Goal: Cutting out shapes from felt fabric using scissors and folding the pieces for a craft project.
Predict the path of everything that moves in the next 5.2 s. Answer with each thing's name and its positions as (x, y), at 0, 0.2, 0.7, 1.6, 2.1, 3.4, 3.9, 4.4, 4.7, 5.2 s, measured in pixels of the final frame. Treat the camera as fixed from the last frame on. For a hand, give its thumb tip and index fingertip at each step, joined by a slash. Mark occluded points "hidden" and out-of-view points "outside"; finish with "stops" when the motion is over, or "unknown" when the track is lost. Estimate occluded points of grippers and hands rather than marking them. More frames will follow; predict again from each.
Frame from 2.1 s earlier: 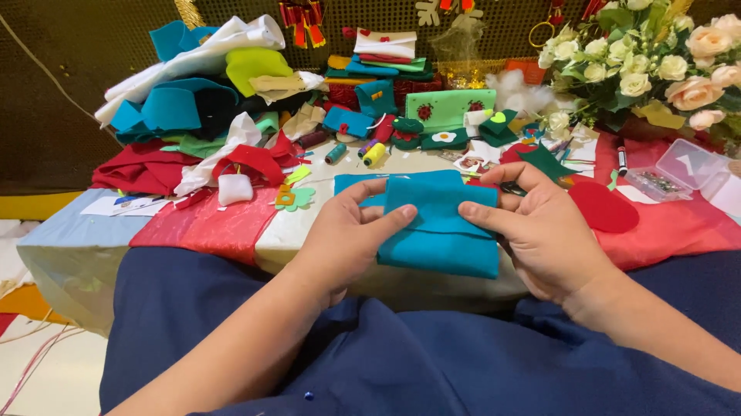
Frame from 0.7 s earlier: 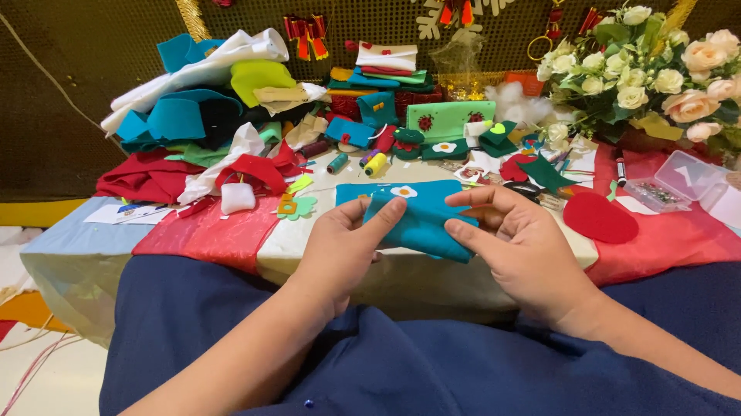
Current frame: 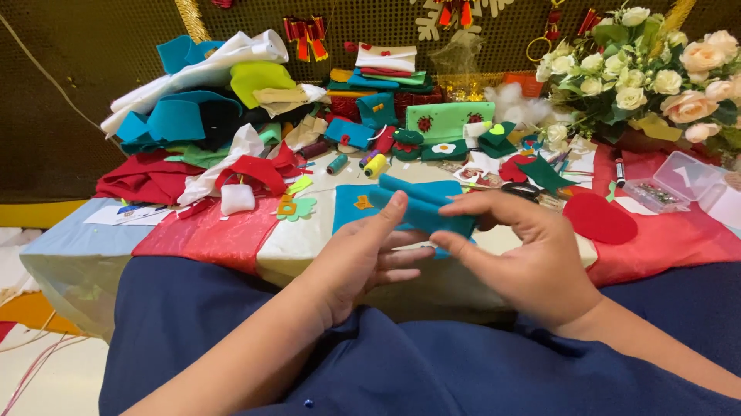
teal felt piece: (423, 209) (415, 222) (415, 211) (390, 201) (448, 201) (400, 201) (439, 214) (434, 226) (441, 233) (446, 235)
large red felt circle: (600, 218) (600, 218) (600, 218) (444, 180) (415, 254) (412, 204) (438, 215) (436, 224) (446, 228) (448, 233)
left hand: (402, 196)/(423, 217) (405, 205)/(406, 212) (375, 203)/(341, 213) (371, 200)/(404, 210) (402, 212)/(419, 232) (397, 201)/(407, 199) (407, 220)/(390, 166) (414, 228)/(401, 192) (417, 220)/(426, 210) (419, 221)/(431, 230)
right hand: (438, 238)/(445, 216) (442, 235)/(439, 209) (483, 205)/(474, 191) (470, 224)/(454, 197) (426, 257)/(428, 203) (463, 206)/(463, 247) (470, 216)/(486, 210) (469, 216)/(488, 191) (468, 220)/(472, 184) (471, 212)/(464, 214)

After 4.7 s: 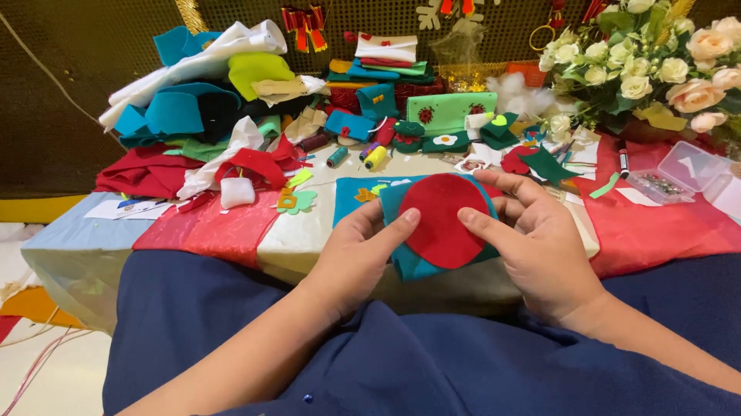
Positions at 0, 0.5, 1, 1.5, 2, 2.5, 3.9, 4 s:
teal felt piece: (440, 225) (445, 228) (448, 221) (437, 219) (436, 226) (414, 207) (418, 222) (422, 219)
large red felt circle: (445, 220) (447, 225) (448, 219) (437, 219) (435, 230) (413, 209) (419, 227) (422, 222)
left hand: (415, 212)/(424, 202) (417, 213)/(430, 222) (430, 229)/(438, 227) (435, 251)/(426, 229) (412, 216)/(426, 236) (386, 197)/(395, 214) (413, 219)/(401, 205) (407, 219)/(387, 188)
right hand: (467, 212)/(471, 175) (470, 203)/(463, 206) (475, 193)/(456, 206) (457, 213)/(444, 212) (450, 227)/(441, 217) (443, 229)/(477, 257) (430, 255)/(435, 265) (433, 249)/(436, 259)

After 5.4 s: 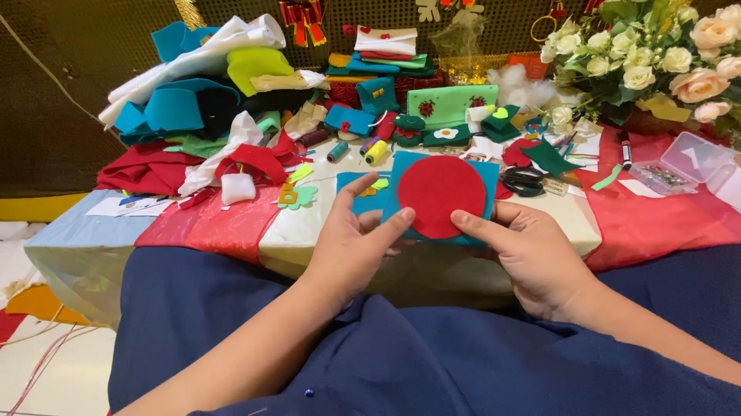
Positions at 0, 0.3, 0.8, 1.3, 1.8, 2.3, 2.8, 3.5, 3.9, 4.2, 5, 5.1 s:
teal felt piece: (441, 199) (441, 196) (439, 212) (427, 203) (439, 206) (568, 137) (557, 153) stops
large red felt circle: (441, 198) (442, 197) (442, 218) (420, 241) (412, 226) (382, 148) (379, 186) (398, 176) (378, 173) (375, 171) (380, 182) (381, 182)
black-handled scissors: (516, 180) (516, 180) (516, 180) (516, 180) (516, 180) (516, 180) (519, 183) (519, 195) (533, 150) (490, 169) hidden hidden
left hand: (409, 211)/(383, 177) (406, 210)/(382, 170) (416, 213)/(386, 151) (408, 210)/(403, 212) (383, 194)/(383, 199) (352, 160)/(343, 137) (392, 179)/(364, 142) (401, 152)/(406, 139) (380, 143)/(383, 132) (374, 136)/(377, 130) (384, 147)/(391, 140) (384, 148)/(390, 139)
right hand: (456, 215)/(445, 210) (454, 218)/(445, 213) (458, 234)/(448, 219) (454, 242)/(464, 250) (463, 225)/(460, 228) (561, 163)/(590, 145) (528, 192)/(535, 195) (541, 196)/(535, 194) (539, 169)/(554, 155) (506, 209)/(503, 222) (501, 208)/(517, 257) (501, 208)/(517, 259)

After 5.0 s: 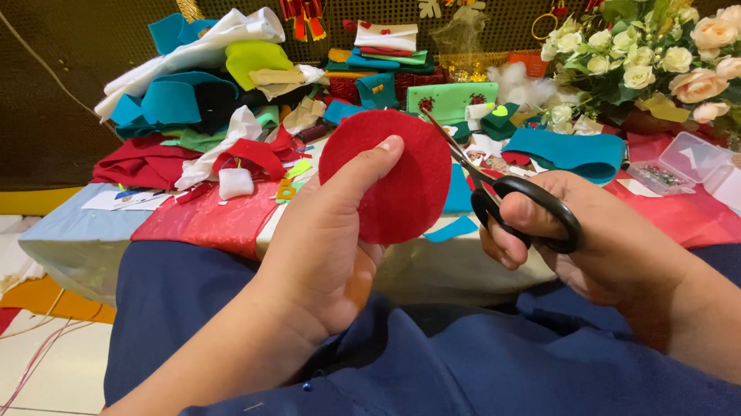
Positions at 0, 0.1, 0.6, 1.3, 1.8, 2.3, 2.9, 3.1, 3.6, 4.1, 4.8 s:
large red felt circle: (386, 177) (386, 177) (385, 177) (390, 182) (391, 184) (411, 192) (431, 184) (447, 178) (468, 180) (458, 182) (461, 168)
black-handled scissors: (486, 185) (486, 185) (487, 184) (503, 189) (506, 190) (542, 141) (544, 148) (564, 133) (589, 117) (568, 136) (553, 136)
left hand: (391, 141)/(397, 135) (391, 142)/(395, 134) (391, 143)/(392, 133) (396, 147)/(400, 136) (397, 149)/(400, 138) (423, 160)/(434, 162) (384, 153)/(424, 152) (386, 148)/(436, 153) (406, 181)/(422, 155) (409, 173)/(409, 150) (392, 164)/(424, 165)
right hand: (509, 204)/(522, 254) (508, 204)/(522, 256) (515, 207)/(534, 259) (532, 212)/(561, 263) (538, 213)/(570, 258) (590, 155)/(546, 198) (491, 190)/(527, 153) (510, 177)/(538, 142) (532, 175)/(560, 120) (509, 191)/(534, 140) (501, 195)/(533, 142)

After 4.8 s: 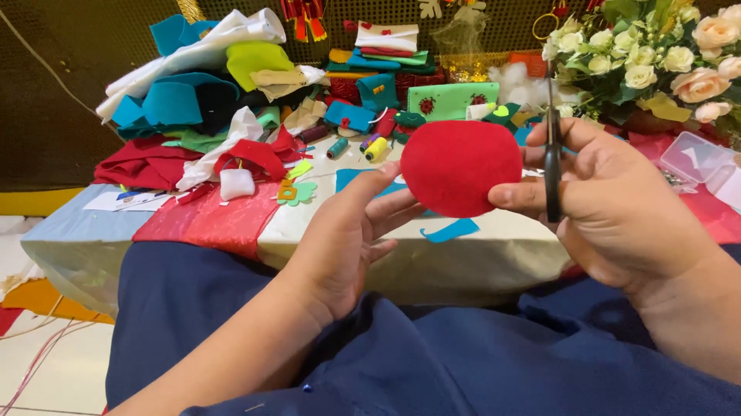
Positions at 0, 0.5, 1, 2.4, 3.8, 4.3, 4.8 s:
large red felt circle: (461, 169) (426, 161) (419, 180) (398, 165) (401, 169) (397, 196) (387, 192)
black-handled scissors: (552, 136) (552, 145) (553, 136) (488, 202) (484, 205) (473, 216) (474, 216)
left hand: (392, 164)/(425, 165) (422, 187)/(421, 171) (421, 174)/(426, 154) (399, 155)/(402, 133) (407, 165)/(402, 142) (421, 166)/(416, 154) (421, 167)/(411, 153)
right hand: (502, 196)/(533, 142) (501, 203)/(518, 147) (501, 163)/(497, 163) (463, 224)/(503, 262) (469, 224)/(498, 274) (456, 231)/(485, 284) (467, 231)/(488, 288)

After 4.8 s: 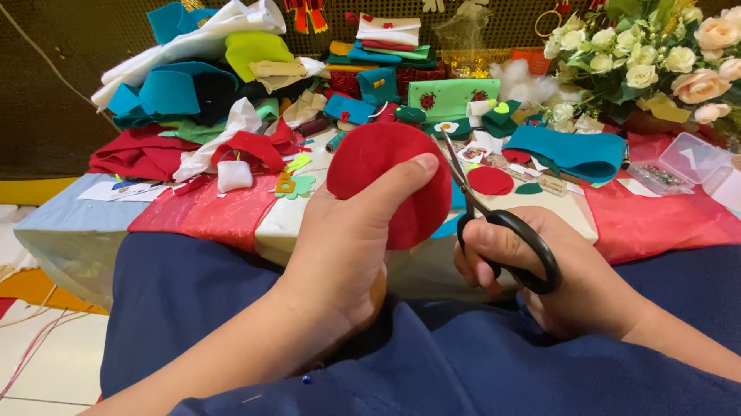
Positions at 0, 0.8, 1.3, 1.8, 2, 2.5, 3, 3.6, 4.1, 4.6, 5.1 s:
large red felt circle: (390, 185) (382, 179) (383, 177) (381, 178) (380, 179) (396, 188) (423, 212) (426, 226) (428, 231) (430, 234) (434, 223)
black-handled scissors: (477, 211) (465, 217) (464, 215) (461, 217) (460, 218) (549, 155) (532, 184) (532, 207) (524, 207) (523, 210) (557, 186)
left hand: (425, 160)/(414, 147) (414, 152)/(398, 139) (415, 151)/(393, 135) (414, 152)/(398, 138) (412, 153)/(393, 137) (410, 159)/(408, 151) (437, 165)/(435, 162) (442, 176)/(437, 175) (448, 184)/(442, 183) (453, 188)/(442, 189) (447, 178)/(454, 180)
right hand: (469, 226)/(489, 284) (446, 234)/(475, 290) (444, 231)/(476, 290) (444, 234)/(477, 293) (444, 235)/(486, 294) (538, 164)/(511, 221) (525, 228)/(541, 226) (503, 257)/(560, 246) (497, 261)/(557, 245) (499, 259)/(560, 245) (502, 246)/(518, 183)

